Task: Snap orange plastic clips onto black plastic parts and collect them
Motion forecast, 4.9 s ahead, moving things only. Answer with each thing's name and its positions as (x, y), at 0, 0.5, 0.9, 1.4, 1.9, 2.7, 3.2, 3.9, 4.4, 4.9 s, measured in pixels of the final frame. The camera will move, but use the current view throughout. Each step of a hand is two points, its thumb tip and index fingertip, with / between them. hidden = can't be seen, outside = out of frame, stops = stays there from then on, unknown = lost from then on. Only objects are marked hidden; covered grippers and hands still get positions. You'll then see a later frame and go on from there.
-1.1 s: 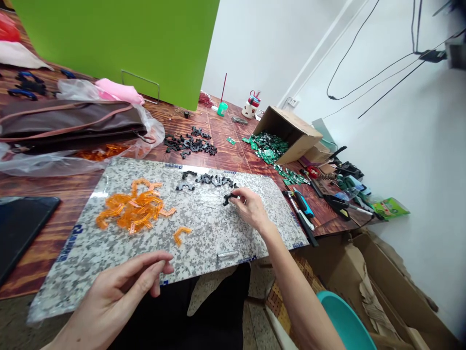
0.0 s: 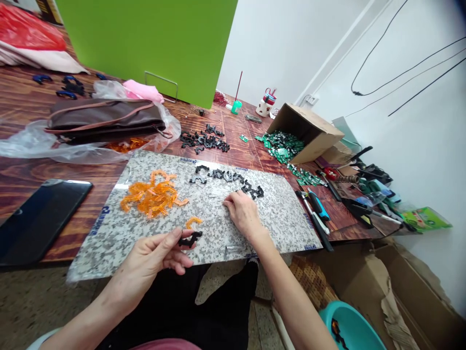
black curved plastic part: (191, 239) (189, 227) (191, 231) (193, 233) (191, 230) (187, 244) (190, 240) (187, 239) (185, 227) (190, 229)
left hand: (185, 230)/(193, 238) (187, 229)/(195, 227) (187, 233)/(198, 231) (194, 235)/(201, 232) (189, 232)/(197, 234) (188, 247)/(180, 272) (190, 237)/(193, 246) (190, 239)/(195, 243) (187, 229)/(192, 230) (192, 229)/(193, 247)
right hand: (226, 201)/(225, 205) (194, 245)/(189, 252) (193, 245)/(189, 252) (192, 246)/(189, 253) (194, 244)/(192, 246) (187, 251)/(202, 250) (193, 254)/(206, 243) (199, 242)/(193, 238) (191, 247)/(185, 249) (191, 246)/(185, 251)

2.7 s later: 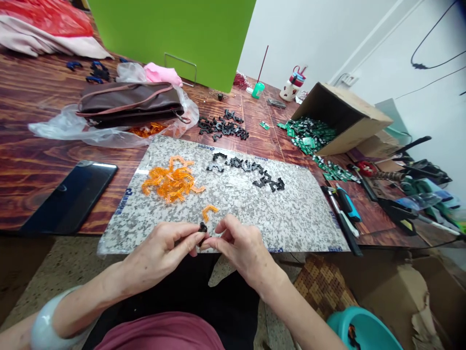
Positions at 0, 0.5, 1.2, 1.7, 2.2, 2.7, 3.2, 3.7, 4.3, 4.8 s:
black curved plastic part: (202, 231) (205, 228) (203, 227) (202, 214) (206, 216) (207, 218) (205, 217) (204, 218) (205, 232) (201, 239)
left hand: (204, 235)/(195, 257) (206, 225)/(208, 233) (207, 227)/(211, 231) (203, 217)/(208, 218) (208, 217)/(209, 235) (208, 219)/(213, 225) (205, 219)/(211, 221) (203, 219)/(207, 229) (202, 234)/(187, 257) (204, 241)/(191, 262)
right hand: (203, 238)/(217, 238) (209, 242)/(222, 232) (216, 231)/(209, 226) (207, 235)/(201, 237) (207, 234)/(201, 238) (209, 235)/(202, 240) (200, 235)/(193, 241) (207, 232)/(205, 230) (210, 242)/(209, 236) (205, 247)/(214, 249)

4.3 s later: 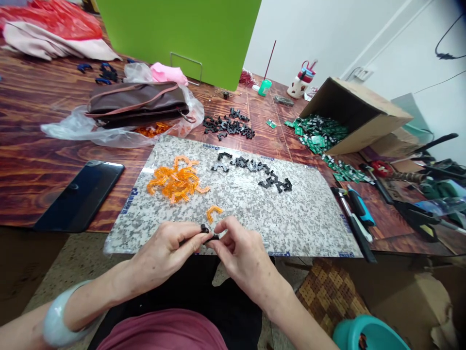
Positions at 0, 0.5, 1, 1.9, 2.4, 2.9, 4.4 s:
black curved plastic part: (209, 233) (205, 241) (208, 235) (203, 230) (208, 216) (212, 220) (200, 220)
left hand: (206, 235)/(191, 259) (208, 243)/(195, 264) (209, 230)/(204, 248) (205, 226)/(196, 245) (202, 216)/(211, 221) (212, 225)/(214, 235) (197, 215)/(199, 232)
right hand: (214, 244)/(213, 238) (208, 249)/(218, 252) (209, 248)/(212, 238) (203, 241)/(208, 239) (205, 233)/(213, 231) (223, 220)/(218, 220) (218, 209)/(215, 210)

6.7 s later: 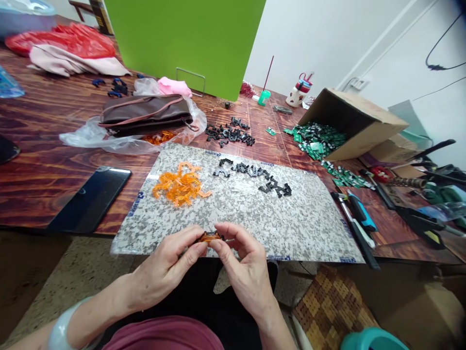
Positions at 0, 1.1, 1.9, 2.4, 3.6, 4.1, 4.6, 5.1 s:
black curved plastic part: (210, 236) (220, 238) (220, 236) (215, 238) (322, 218) (330, 224) stops
orange plastic clip: (210, 239) (218, 232) (219, 235) (217, 235) (322, 220) (328, 226) stops
black curved plastic part: (285, 190) (285, 190) (285, 190) (285, 190) (285, 190) (285, 190) (291, 194) (215, 242)
right hand: (214, 241)/(213, 231) (219, 248)/(218, 228) (225, 242)/(221, 231) (224, 241)/(220, 230) (330, 217)/(325, 215) (297, 187)/(294, 183) (294, 192)/(296, 200) (216, 244)/(217, 257)

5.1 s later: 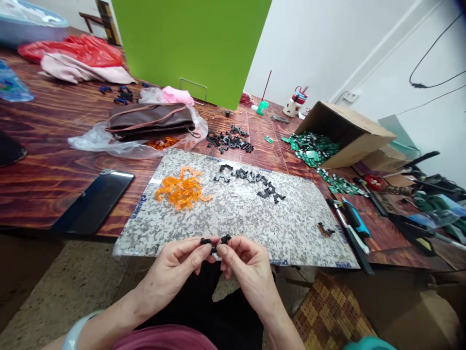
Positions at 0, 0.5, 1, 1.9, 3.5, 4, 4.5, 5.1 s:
black curved plastic part: (216, 244) (183, 218) (199, 220) (217, 230) (219, 236) (217, 246) (211, 246) (211, 241)
left hand: (211, 247)/(222, 245) (182, 221)/(187, 221) (195, 222)/(203, 223) (215, 234)/(221, 233) (214, 238)/(214, 252) (211, 246)/(201, 269) (210, 240)/(210, 257) (208, 237)/(212, 247)
right hand: (218, 246)/(218, 259) (253, 202)/(250, 203) (241, 214)/(238, 222) (216, 244)/(210, 249) (219, 246)/(222, 248) (218, 254)/(223, 255) (216, 255)/(229, 249) (218, 248)/(222, 239)

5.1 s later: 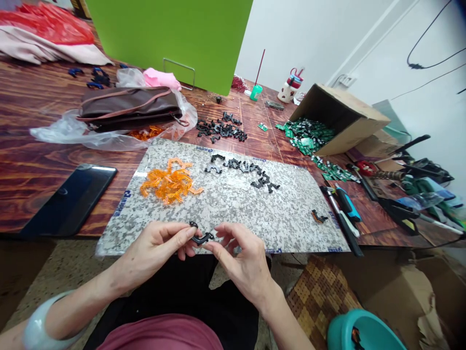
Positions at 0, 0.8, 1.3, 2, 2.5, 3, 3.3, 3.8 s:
black curved plastic part: (202, 235) (207, 222) (205, 230) (196, 217) (185, 215) (186, 215) (187, 215) (197, 218)
orange plastic clip: (196, 192) (196, 192) (196, 192) (196, 192) (194, 191) (202, 193) (209, 199) (208, 225)
left hand: (198, 232)/(203, 241) (202, 233)/(207, 244) (199, 235)/(199, 251) (191, 216)/(192, 232) (177, 209)/(184, 226) (179, 211)/(186, 225) (183, 213)/(188, 226) (194, 217)/(197, 234)
right hand: (208, 243)/(213, 233) (210, 233)/(209, 236) (213, 231)/(205, 233) (202, 202)/(196, 208) (192, 195)/(193, 193) (208, 193)/(204, 199) (215, 200)/(211, 203) (216, 225)/(215, 222)

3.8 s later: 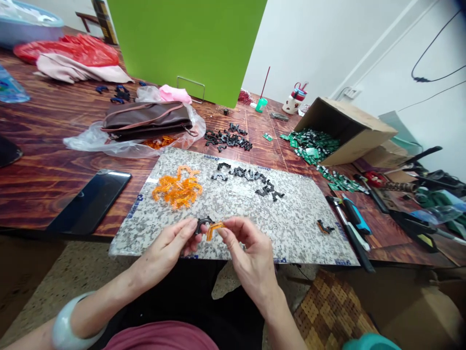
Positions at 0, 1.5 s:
black curved plastic part: (204, 223) (209, 237)
orange plastic clip: (214, 229) (209, 242)
left hand: (201, 221)/(203, 238) (205, 246)/(210, 257)
right hand: (222, 229)/(221, 227) (214, 242)/(206, 238)

